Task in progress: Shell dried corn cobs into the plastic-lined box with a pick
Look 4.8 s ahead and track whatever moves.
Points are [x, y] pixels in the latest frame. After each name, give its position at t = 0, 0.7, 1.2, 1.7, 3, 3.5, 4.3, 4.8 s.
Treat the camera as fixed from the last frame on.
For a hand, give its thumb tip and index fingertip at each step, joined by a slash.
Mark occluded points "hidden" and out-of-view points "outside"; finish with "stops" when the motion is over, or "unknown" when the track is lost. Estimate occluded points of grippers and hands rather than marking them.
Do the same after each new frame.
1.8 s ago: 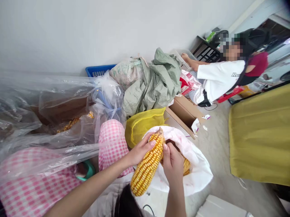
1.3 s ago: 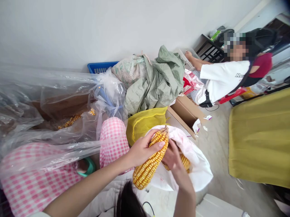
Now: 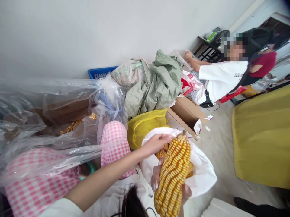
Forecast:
dried yellow corn cob: [173, 176] [106, 132] [65, 126] [63, 108] [66, 116] [59, 115] [55, 112] [56, 114]
green-handled metal pick: hidden hidden outside [52, 116] [56, 122] [50, 124] [65, 101] [71, 103]
left hand: [173, 140]/[177, 144] [51, 126]/[83, 122] outside/[17, 129] [55, 104]/[64, 111] [61, 109]/[67, 116] [51, 109]/[62, 111] [52, 110]/[36, 103] [62, 111]/[51, 102]
right hand: [186, 185]/[159, 167] [122, 135]/[124, 125] [69, 117]/[76, 107] unknown

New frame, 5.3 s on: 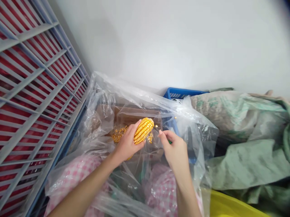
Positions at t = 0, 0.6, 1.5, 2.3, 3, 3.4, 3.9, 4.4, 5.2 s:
dried yellow corn cob: [140, 136] [134, 137] [136, 137] [137, 138] [131, 139] [132, 139] [134, 141] [133, 141] [135, 139]
green-handled metal pick: [163, 135] [160, 137] [159, 133] [156, 134] [150, 132] [152, 132] [150, 133] [147, 135] [154, 133]
left hand: [144, 140]/[141, 120] [141, 137]/[136, 118] [142, 139]/[138, 119] [141, 142]/[139, 123] [139, 138]/[132, 121] [140, 138]/[134, 120] [140, 139]/[135, 122] [141, 135]/[135, 122] [141, 139]/[138, 120]
right hand: [161, 132]/[158, 139] [155, 132]/[156, 140] [157, 132]/[157, 140] [156, 132]/[156, 141] [150, 130]/[150, 139] [152, 131]/[152, 140] [150, 130]/[148, 138] [146, 131]/[144, 136] [154, 131]/[154, 139]

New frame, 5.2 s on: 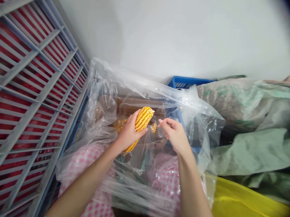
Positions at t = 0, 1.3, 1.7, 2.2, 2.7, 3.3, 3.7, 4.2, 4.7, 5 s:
green-handled metal pick: [159, 122] [157, 122] [159, 123] [159, 124] [155, 124] [155, 123] [156, 126] [158, 124] [158, 125] [154, 128]
right hand: [159, 120]/[159, 128] [157, 121]/[158, 129] [157, 121]/[158, 129] [159, 122]/[159, 130] [153, 121]/[151, 128] [154, 121]/[155, 129] [154, 122]/[153, 129] [156, 122]/[158, 131] [157, 124]/[159, 133] [153, 125]/[151, 131]

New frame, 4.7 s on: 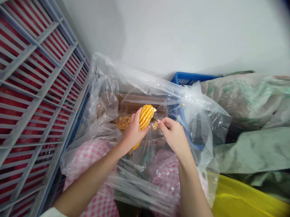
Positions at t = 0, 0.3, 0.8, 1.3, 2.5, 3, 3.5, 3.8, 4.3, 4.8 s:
dried yellow corn cob: [142, 125] [141, 126] [138, 125] [139, 124] [139, 123] [137, 122] [138, 123] [139, 123] [141, 122] [142, 123]
green-handled metal pick: [159, 122] [156, 125] [156, 121] [161, 122] [160, 124] [153, 127] [144, 121] [158, 125] [159, 124] [162, 127]
left hand: [149, 126]/[142, 108] [148, 124]/[139, 109] [146, 122]/[138, 107] [146, 123]/[138, 106] [146, 121]/[137, 105] [144, 119]/[134, 105] [143, 120]/[135, 107] [146, 120]/[137, 105] [148, 122]/[140, 105] [148, 124]/[143, 106]
right hand: [159, 121]/[160, 129] [154, 122]/[152, 127] [153, 118]/[151, 125] [157, 119]/[158, 128] [156, 119]/[155, 127] [151, 123]/[152, 128] [145, 126]/[145, 127] [154, 121]/[154, 128] [155, 121]/[157, 129] [157, 124]/[158, 130]

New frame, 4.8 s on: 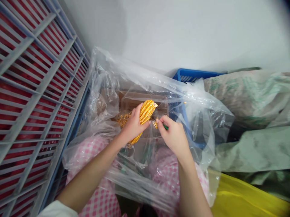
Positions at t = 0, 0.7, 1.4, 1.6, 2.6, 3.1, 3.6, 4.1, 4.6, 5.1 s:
dried yellow corn cob: [143, 121] [138, 120] [138, 119] [142, 123] [145, 127] [140, 122] [142, 118] [143, 119] [137, 116] [140, 114]
green-handled metal pick: [163, 125] [146, 119] [164, 108] [157, 111] hidden hidden hidden hidden hidden [153, 121]
left hand: [149, 122]/[144, 103] [144, 118]/[135, 103] [145, 116]/[136, 101] [150, 120]/[142, 104] [154, 126]/[147, 109] [141, 108]/[144, 107] unknown
right hand: [158, 121]/[159, 128] [147, 120]/[145, 125] [161, 111]/[159, 114] [152, 109]/[154, 106] unknown

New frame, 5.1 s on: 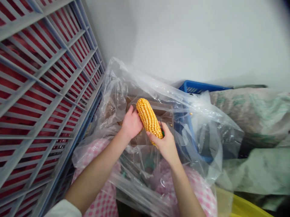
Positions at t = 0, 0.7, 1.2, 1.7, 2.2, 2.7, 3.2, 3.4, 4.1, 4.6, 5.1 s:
dried yellow corn cob: [149, 122] [158, 120] [152, 121] [151, 122] [150, 123] [150, 122] [151, 123] [152, 123] [150, 125] [147, 127] [148, 125]
green-handled metal pick: [162, 130] hidden hidden [169, 132] [171, 135] [172, 137] [175, 138] [174, 138] [160, 128] [170, 132] [166, 134]
left hand: [135, 105]/[146, 105] [140, 105]/[143, 100] [143, 107]/[146, 98] unknown
right hand: [151, 133]/[155, 123] [165, 126]/[160, 127] [160, 129]/[152, 129] [165, 126]/[163, 126] [165, 131]/[161, 128] [166, 131]/[162, 132] [168, 133]/[164, 134] [168, 133]/[164, 134] [161, 130]/[159, 132] [165, 127]/[161, 129] [162, 130]/[159, 133]

